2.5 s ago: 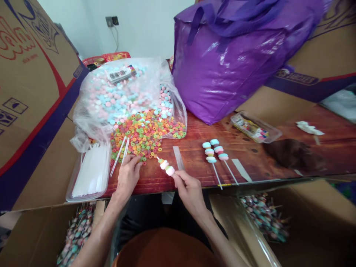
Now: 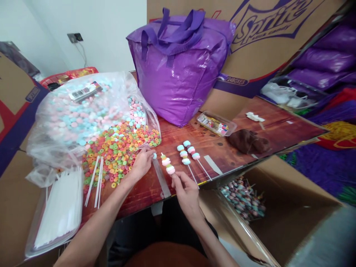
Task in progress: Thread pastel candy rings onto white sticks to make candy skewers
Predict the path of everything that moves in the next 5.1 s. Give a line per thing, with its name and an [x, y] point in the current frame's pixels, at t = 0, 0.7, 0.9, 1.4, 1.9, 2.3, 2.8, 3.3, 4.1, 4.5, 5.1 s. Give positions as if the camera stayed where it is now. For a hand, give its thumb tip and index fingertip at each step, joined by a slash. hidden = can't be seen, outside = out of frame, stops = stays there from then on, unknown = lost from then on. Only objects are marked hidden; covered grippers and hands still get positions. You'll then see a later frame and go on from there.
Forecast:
marshmallow candy skewer: [169, 166] [161, 172] [160, 172] [157, 174] [156, 173] [155, 172] [176, 158] [184, 159] stops
blue marshmallow: [155, 156] [151, 158] [149, 159] [151, 163] [153, 165] [151, 162] [173, 147] stops
brown cloth: [249, 142] [249, 142] [249, 142] [249, 142] [249, 142] [249, 142] [249, 142] [249, 142] [253, 143] [216, 162] [233, 151]
left hand: [152, 154]/[157, 153] [152, 160]/[151, 157] [151, 161]/[151, 156] [148, 163]/[152, 159] [150, 166]/[154, 162] [146, 163]/[147, 159] [125, 170]/[129, 176] [121, 163]/[123, 171] [200, 159]/[198, 154] [240, 165]/[230, 157] [252, 143]/[243, 142]
right hand: [174, 174]/[172, 183] [169, 178]/[165, 184] [168, 178]/[164, 184] [164, 179]/[162, 188] [160, 177]/[157, 185] [159, 177]/[156, 184] [181, 165]/[180, 161] [154, 178]/[147, 177] [266, 132]/[257, 136] [243, 165]/[229, 169] [262, 146]/[255, 142]

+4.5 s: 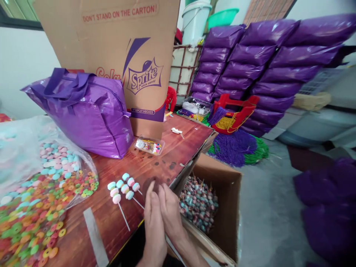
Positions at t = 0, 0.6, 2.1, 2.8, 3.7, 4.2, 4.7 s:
brown cloth: [153, 186] [168, 166] [172, 164] stops
clear printed candy wrapper: hidden hidden [143, 153] [130, 151] [99, 190] [83, 207] [88, 216]
clear tray of wrappers and ties: [149, 146] [149, 146] [138, 156] stops
left hand: [155, 191]/[154, 181] [161, 164]/[160, 162] [130, 165]/[130, 166] [134, 147]/[135, 152] [100, 190]/[101, 192] [82, 207]/[84, 206] [82, 216]/[85, 215]
right hand: [157, 189]/[152, 196] [176, 159]/[173, 157] [145, 150]/[147, 151] [139, 150]/[139, 155] [110, 191]/[114, 195] [101, 203]/[107, 209] [103, 210]/[107, 214]

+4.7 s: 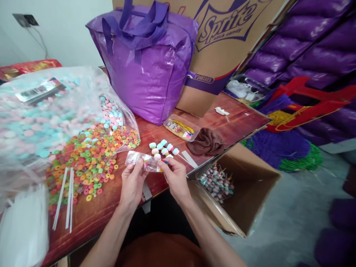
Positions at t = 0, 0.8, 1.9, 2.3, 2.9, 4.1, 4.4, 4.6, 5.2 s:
marshmallow candy skewer: [157, 157] [157, 157] [159, 156] [161, 165] [160, 169] [157, 174] [162, 168] [159, 171] [159, 171]
blue marshmallow: [152, 145] [152, 145] [153, 146] [149, 156] [148, 162] [144, 167] [151, 158] [147, 160] [150, 161]
clear printed candy wrapper: [145, 162] [145, 166] [132, 159] [130, 158] [129, 159] [128, 159] [127, 159] [127, 160] [130, 160]
left hand: [143, 160]/[141, 160] [132, 162]/[134, 165] [120, 159]/[121, 159] [120, 156]/[121, 158] [117, 152]/[119, 157] [121, 151]/[121, 156] [117, 151]/[118, 157] [117, 152]/[119, 157] [119, 154]/[121, 158]
right hand: [158, 161]/[158, 165] [162, 162]/[166, 176] [165, 164]/[162, 166] [175, 175]/[169, 177] [174, 175]/[169, 179] [169, 178]/[167, 183] [174, 176]/[171, 179] [173, 179]/[169, 182] [171, 180]/[167, 184]

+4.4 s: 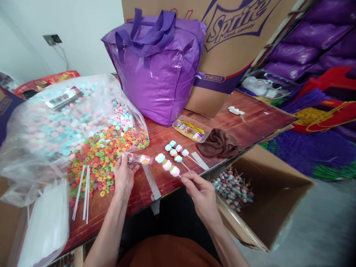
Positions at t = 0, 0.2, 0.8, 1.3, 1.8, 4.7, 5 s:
marshmallow candy skewer: [171, 168] [168, 170] [168, 171] [168, 173] [167, 172] hidden [118, 180]
blue marshmallow: [160, 158] [156, 160] [159, 161] [160, 163] [158, 162] hidden [109, 167]
clear printed candy wrapper: [137, 159] [137, 159] [140, 159] [142, 160] [140, 158] [51, 214] [97, 197]
left hand: [128, 151]/[129, 156] [128, 152]/[130, 157] [130, 154]/[131, 158] [129, 156]/[131, 159] [129, 152]/[130, 155] [40, 227]/[59, 218] [76, 199]/[86, 198]
right hand: [183, 177]/[180, 180] [182, 179]/[178, 182] [180, 180]/[176, 184] [179, 183]/[176, 188] [178, 179]/[176, 185] unknown

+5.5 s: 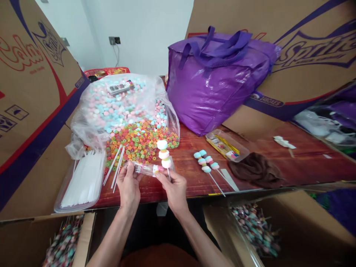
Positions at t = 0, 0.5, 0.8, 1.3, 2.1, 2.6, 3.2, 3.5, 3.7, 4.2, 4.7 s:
marshmallow candy skewer: [165, 159] [165, 157] [160, 160] [160, 160] [159, 161] [165, 163] [174, 179] [171, 183] stops
blue marshmallow: [162, 145] [164, 143] [158, 146] [159, 145] [153, 147] [159, 149] [164, 167] [160, 173] stops
clear printed candy wrapper: [146, 169] [143, 166] [144, 162] [143, 163] [139, 167] [143, 165] [144, 162] [145, 163] [145, 161] [147, 160] [148, 159]
left hand: [134, 161]/[133, 164] [137, 170]/[142, 171] [145, 171]/[145, 172] [147, 173]/[148, 175] [141, 165]/[141, 166] [141, 161]/[143, 164] [141, 158]/[142, 162] [145, 158]/[144, 160] [145, 158]/[146, 160] [147, 157]/[148, 162] [159, 164]/[154, 161]
right hand: [157, 172]/[159, 179] [158, 171]/[163, 181] [152, 176]/[156, 182] [155, 173]/[161, 185] [155, 174]/[155, 182] [168, 174]/[161, 176] [184, 191]/[179, 196] [181, 193]/[175, 194] [179, 191]/[174, 193] [179, 189]/[179, 201] [181, 191]/[175, 189]

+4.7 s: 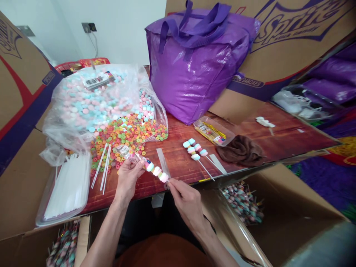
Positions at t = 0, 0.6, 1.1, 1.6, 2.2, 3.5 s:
clear printed candy wrapper: [134, 156] [139, 151] [144, 150] [143, 154] [143, 156] [143, 158]
left hand: [145, 160]/[142, 157] [149, 158]/[150, 160] [146, 159]/[154, 161] [148, 152]/[151, 155] [145, 153]/[150, 158] [147, 155]/[150, 161]
right hand: [171, 183]/[165, 182] [160, 184]/[159, 194] [164, 180]/[161, 189] [168, 180]/[165, 188] [167, 182]/[162, 185] [167, 180]/[163, 178]

